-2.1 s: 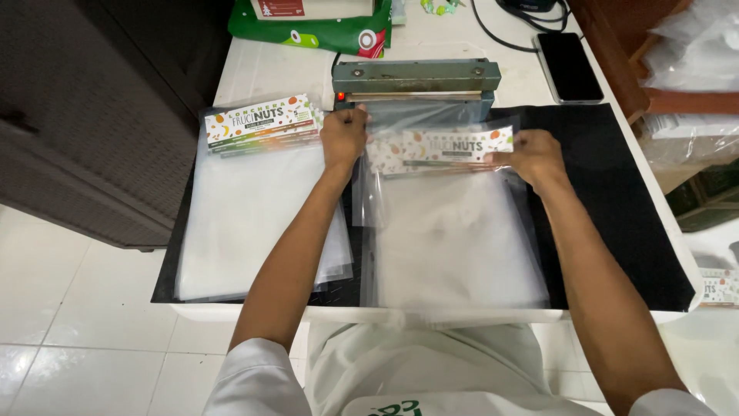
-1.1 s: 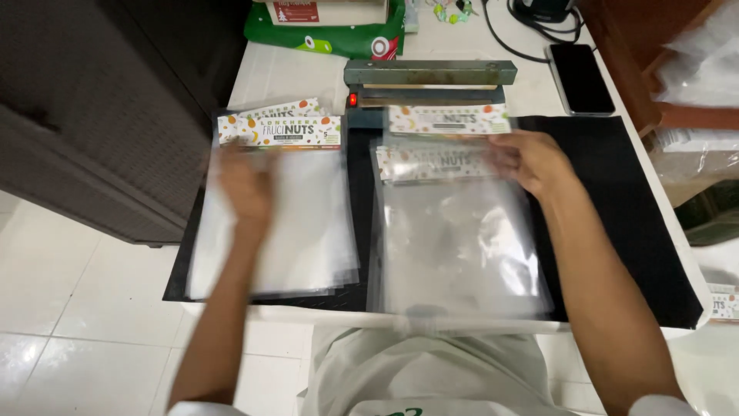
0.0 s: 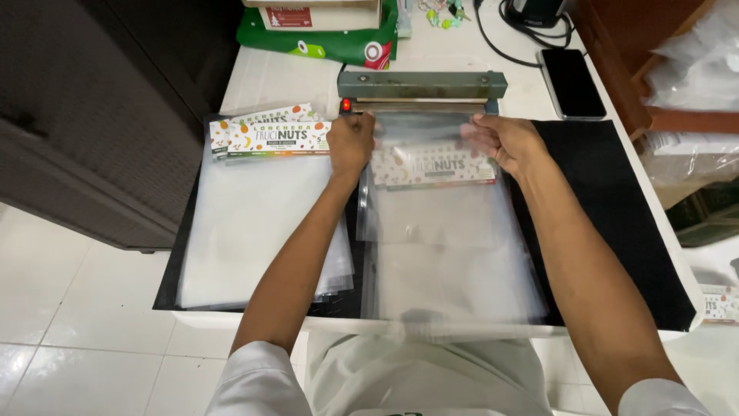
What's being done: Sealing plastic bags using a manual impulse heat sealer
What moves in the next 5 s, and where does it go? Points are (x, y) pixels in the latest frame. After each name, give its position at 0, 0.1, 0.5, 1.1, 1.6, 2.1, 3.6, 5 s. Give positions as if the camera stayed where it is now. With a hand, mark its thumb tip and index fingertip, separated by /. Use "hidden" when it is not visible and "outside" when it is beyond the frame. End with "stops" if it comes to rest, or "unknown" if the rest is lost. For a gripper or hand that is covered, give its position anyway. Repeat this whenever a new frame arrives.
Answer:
clear plastic bag with FruciNuts label: (430, 159) (428, 158) (423, 155) (423, 155) (392, 189) (269, 202) (269, 202) hidden
clear plastic bag with FruciNuts label: hidden hidden hidden (454, 220) (474, 216) (438, 194) (426, 156) (271, 201)
clear plastic bag with FruciNuts label: hidden hidden hidden hidden hidden hidden (458, 218) (428, 160)
left hand: (371, 116)/(377, 131) (370, 114)/(375, 127) (369, 113)/(372, 123) (371, 117)/(374, 128) (331, 150)/(331, 158) (306, 141)/(315, 149) (369, 120)/(377, 131) (372, 123)/(377, 136)
right hand: (474, 115)/(472, 121) (475, 114)/(472, 121) (490, 146)/(487, 125) (493, 161)/(504, 162) (514, 161)/(517, 156) (470, 132)/(470, 130) (502, 166)/(514, 167) (473, 111)/(471, 119)

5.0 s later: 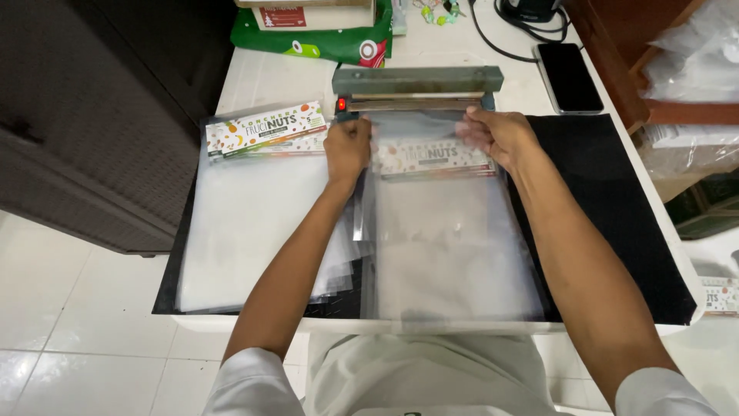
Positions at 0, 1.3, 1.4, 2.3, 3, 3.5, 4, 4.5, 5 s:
clear plastic bag with FruciNuts label: (425, 158) (424, 152) (425, 154) (268, 199) (268, 199) (268, 199) (268, 199) hidden hidden
clear plastic bag with FruciNuts label: hidden (455, 219) (467, 219) (427, 180) (426, 159) (423, 155) (420, 164) (277, 199) (271, 205)
clear plastic bag with FruciNuts label: hidden hidden hidden hidden hidden (452, 221) (456, 218) (454, 207) (428, 164)
left hand: (368, 123)/(373, 135) (372, 140)/(375, 148) (372, 144)/(375, 152) (371, 134)/(373, 157) (374, 125)/(378, 140) (373, 125)/(377, 137) (367, 137)/(371, 145) (243, 169)/(205, 162) (363, 124)/(369, 136)
right hand: (469, 108)/(467, 117) (488, 163)/(497, 157) (492, 163)/(499, 160) (463, 119)/(464, 121) (468, 113)/(464, 115) (479, 171)/(500, 161) (501, 163)/(516, 160) (483, 143)/(486, 132) (463, 114)/(463, 117)

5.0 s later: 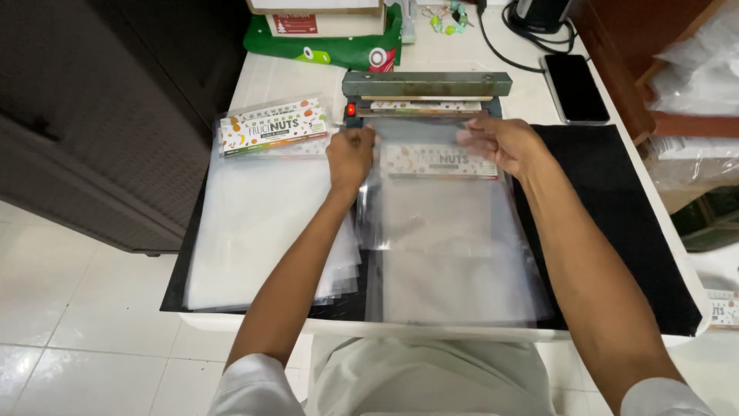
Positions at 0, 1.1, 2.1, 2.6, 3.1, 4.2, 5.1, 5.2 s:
clear plastic bag with FruciNuts label: (434, 170) (428, 161) (279, 206) (279, 206) (279, 206) (279, 206) hidden hidden
clear plastic bag with FruciNuts label: hidden (452, 226) (448, 211) (434, 164) (432, 161) (435, 160) (288, 202) (278, 208)
clear plastic bag with FruciNuts label: hidden hidden hidden hidden hidden (453, 227) (473, 225) (460, 218)
left hand: (370, 128)/(376, 141) (377, 123)/(380, 131) (312, 148)/(304, 157) (377, 123)/(380, 130) (378, 121)/(383, 128) (380, 121)/(383, 125) (253, 169)/(213, 166) (294, 159)/(262, 161)
right hand: (470, 121)/(469, 125) (498, 166)/(510, 164) (477, 142)/(481, 136) (473, 122)/(472, 128) (497, 137)/(490, 129) (510, 172)/(513, 174) (518, 163)/(516, 154) (510, 156)/(506, 147)

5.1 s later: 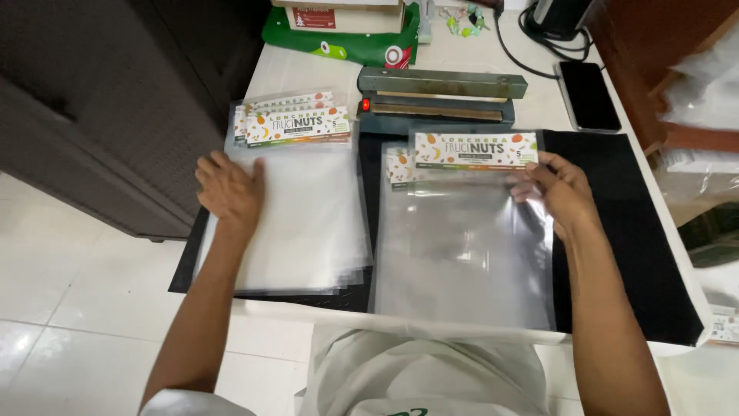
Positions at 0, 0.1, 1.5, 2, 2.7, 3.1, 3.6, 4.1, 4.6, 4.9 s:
clear plastic bag with FruciNuts label: (477, 225) (464, 219) (441, 157) (433, 159) (434, 151) (411, 185) (287, 194) stops
clear plastic bag with FruciNuts label: hidden hidden (449, 237) (449, 237) (445, 230) (449, 232) (475, 218) (441, 194) (442, 164) (447, 167)
left hand: (262, 160)/(223, 155) (303, 152)/(271, 152) (381, 125)/(386, 137) (380, 128)/(383, 138) (383, 137)/(388, 142) (356, 161)/(360, 164) (272, 171)/(242, 162) (391, 139)/(389, 146) (392, 124)/(392, 133) (392, 123)/(392, 130)
right hand: (525, 166)/(523, 157) (517, 159)/(514, 151) (502, 157)/(501, 157) (491, 168)/(500, 146) (497, 170)/(501, 171) (503, 178)/(509, 172) (510, 164)/(512, 158) (484, 130)/(483, 134) (486, 121)/(484, 124) (504, 130)/(498, 125)

